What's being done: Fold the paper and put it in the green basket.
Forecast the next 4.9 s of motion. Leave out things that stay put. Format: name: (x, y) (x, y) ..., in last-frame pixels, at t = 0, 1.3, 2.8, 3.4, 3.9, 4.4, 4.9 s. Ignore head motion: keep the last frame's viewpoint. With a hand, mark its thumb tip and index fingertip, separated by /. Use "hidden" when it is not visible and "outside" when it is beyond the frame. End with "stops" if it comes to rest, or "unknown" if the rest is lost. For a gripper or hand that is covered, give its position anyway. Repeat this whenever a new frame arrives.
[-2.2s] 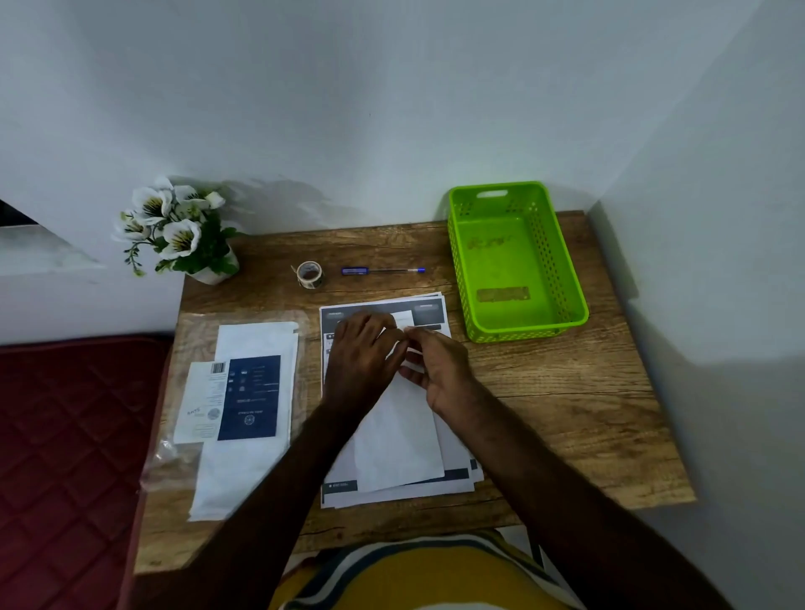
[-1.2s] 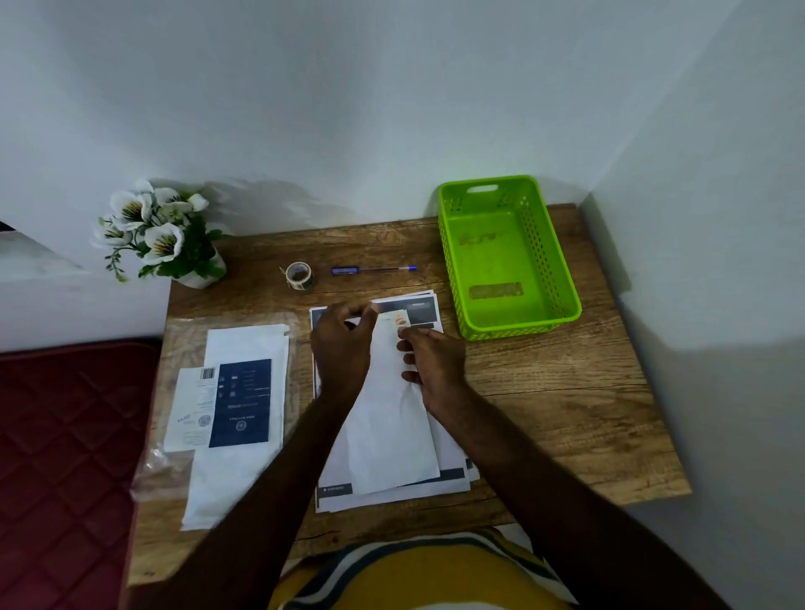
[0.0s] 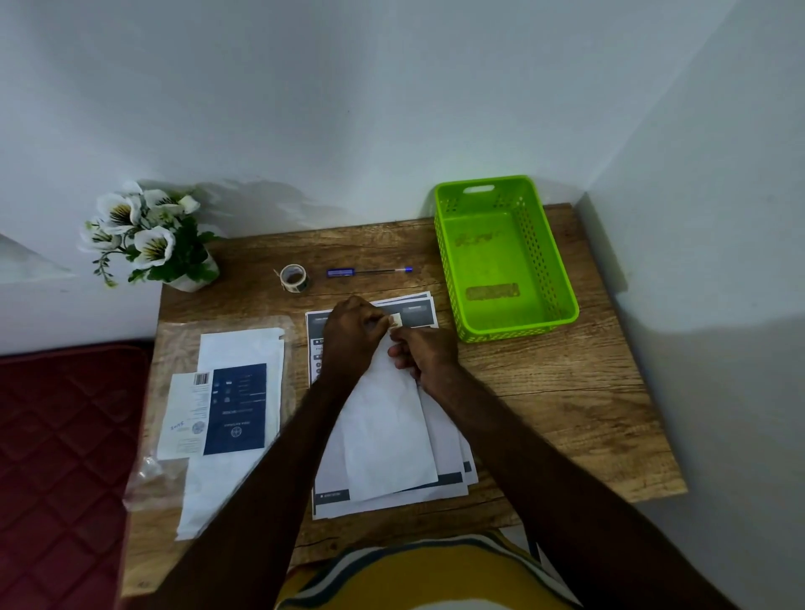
left hand: (386, 321)/(380, 321) (383, 313)/(382, 313) (382, 316)/(379, 318) (382, 313)/(379, 316) (382, 314)/(382, 318) (360, 315)/(352, 317) (352, 321)/(331, 324)
right hand: (391, 332)/(392, 344) (396, 335)/(398, 349) (377, 365)/(393, 321) (380, 358)/(392, 314) (383, 348)/(396, 311) (383, 367)/(395, 321) (383, 367)/(396, 323)

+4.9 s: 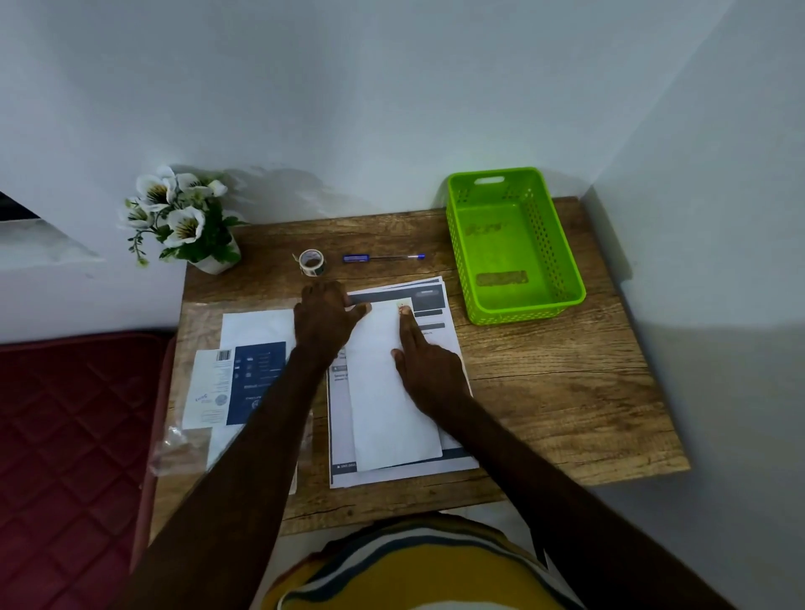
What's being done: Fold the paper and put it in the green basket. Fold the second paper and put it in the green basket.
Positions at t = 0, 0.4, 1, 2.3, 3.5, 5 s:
white envelope with stamp: (390, 382) (388, 382) (398, 361) (520, 208) (505, 256) (505, 256)
small postage stamp: (405, 308) (405, 308) (410, 277) hidden hidden hidden
left hand: (367, 303)/(346, 306) (363, 302)/(358, 303) (357, 280)/(357, 281) (333, 277)/(343, 279) (365, 330)/(348, 286) (377, 359)/(363, 326)
right hand: (397, 346)/(410, 304) (399, 345)/(410, 304) (416, 378)/(414, 374) (548, 248)/(549, 249) (410, 314)/(416, 285) (420, 338)/(413, 315)

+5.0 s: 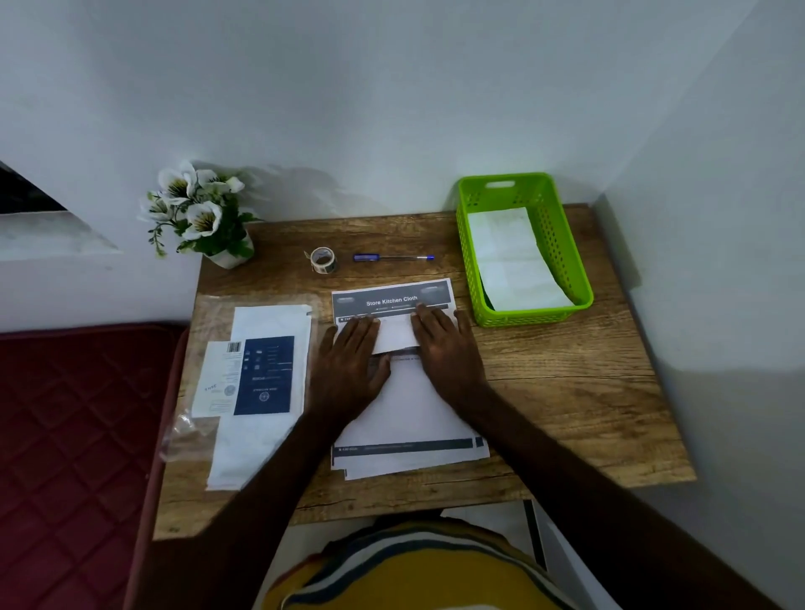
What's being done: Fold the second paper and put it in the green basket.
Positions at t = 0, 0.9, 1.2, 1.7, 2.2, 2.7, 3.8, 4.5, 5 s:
left hand: (384, 356)/(371, 323) (375, 355)/(368, 325) (376, 354)/(369, 325) (390, 355)/(367, 316) (392, 356)/(376, 323) (394, 358)/(376, 314) (388, 378)/(377, 345) (386, 378)/(372, 341) (390, 373)/(367, 330)
right hand: (426, 338)/(421, 315) (424, 348)/(434, 318) (423, 350)/(437, 321) (410, 355)/(411, 308) (408, 362)/(412, 321) (405, 359)/(413, 316) (416, 377)/(418, 354) (433, 373)/(449, 332) (418, 370)/(421, 331)

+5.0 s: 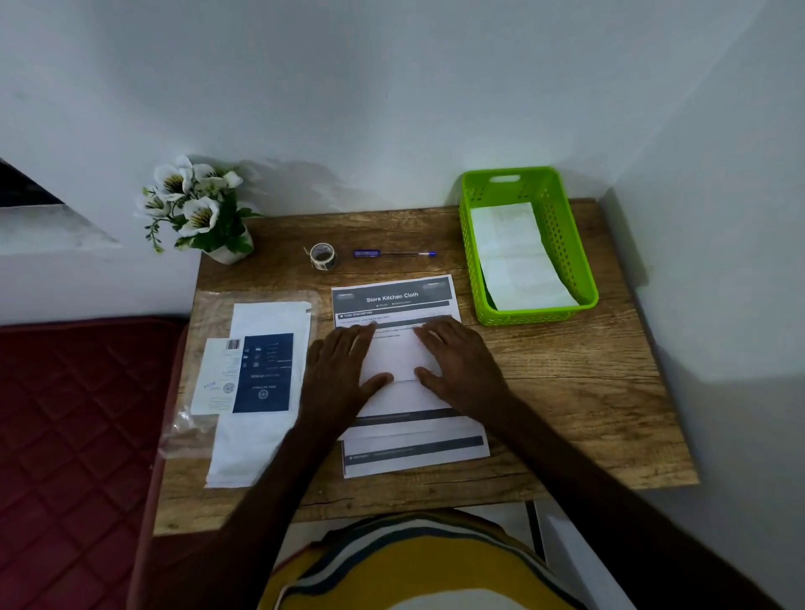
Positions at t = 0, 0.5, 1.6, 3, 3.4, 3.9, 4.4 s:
left hand: (390, 372)/(367, 328) (390, 375)/(372, 331) (383, 388)/(370, 354) (382, 384)/(367, 345) (297, 351)/(291, 316) (239, 377)/(236, 343) (233, 374)/(232, 344)
right hand: (418, 369)/(422, 329) (408, 376)/(410, 329) (408, 391)/(403, 355) (429, 389)/(455, 343) (374, 414)/(372, 416) (287, 481)/(290, 465) (278, 474)/(285, 466)

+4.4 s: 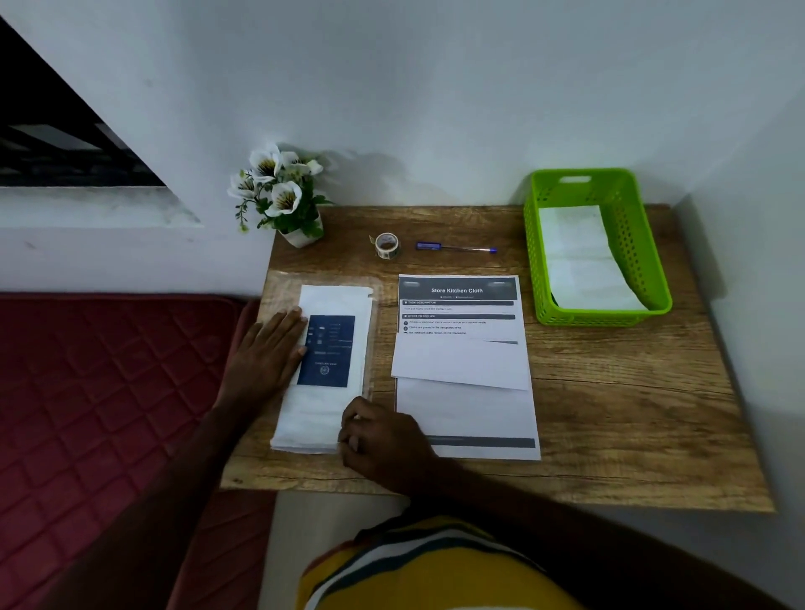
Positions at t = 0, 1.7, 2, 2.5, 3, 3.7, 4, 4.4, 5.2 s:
printed sheet titled Organize Clothes: (459, 361) (459, 361) (459, 361) (459, 361) (459, 361) (471, 359) (473, 355) (477, 350) (504, 377)
plain white envelope: (324, 370) (332, 337) (361, 338) (366, 333) (358, 329) (360, 330) (359, 329) stops
left hand: (299, 348)/(298, 321) (282, 268)/(322, 297) (313, 297)/(311, 298) (294, 288)/(278, 275) (412, 380)/(397, 356) (421, 395)/(406, 348) (420, 391)/(395, 344) (413, 384)/(395, 357) (405, 375)/(399, 377)
right hand: (337, 444)/(343, 438) (397, 321)/(386, 318) (442, 345)/(438, 338) (455, 358)/(446, 352) (486, 348)/(480, 332) (496, 377)/(520, 344) (492, 378)/(524, 352) (519, 349)/(517, 348) (556, 366)/(547, 371)

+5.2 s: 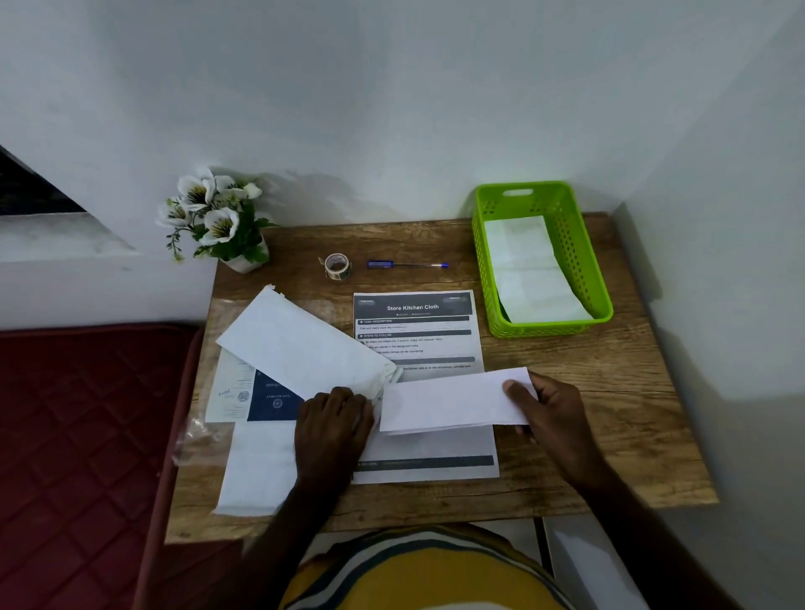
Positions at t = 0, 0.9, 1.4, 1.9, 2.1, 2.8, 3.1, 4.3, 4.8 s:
printed sheet titled Organize Clothes: (457, 400) (443, 402) (434, 396) (427, 396) (422, 398) (407, 399) (396, 391) (393, 402) hidden
left hand: (361, 402)/(355, 404) (353, 405)/(347, 405) (357, 403)/(353, 404) (356, 396)/(351, 401) (358, 397)/(351, 402) (365, 398)/(358, 401) (370, 397)/(361, 399) (373, 395)/(367, 398) (371, 398)/(368, 392)
right hand: (509, 382)/(501, 387) (496, 385)/(487, 389) (485, 386)/(476, 399) (471, 388)/(461, 400) (466, 394)/(455, 408) (445, 399)/(436, 409) (413, 383)/(408, 382) (390, 374)/(399, 371) (411, 385)/(410, 386)

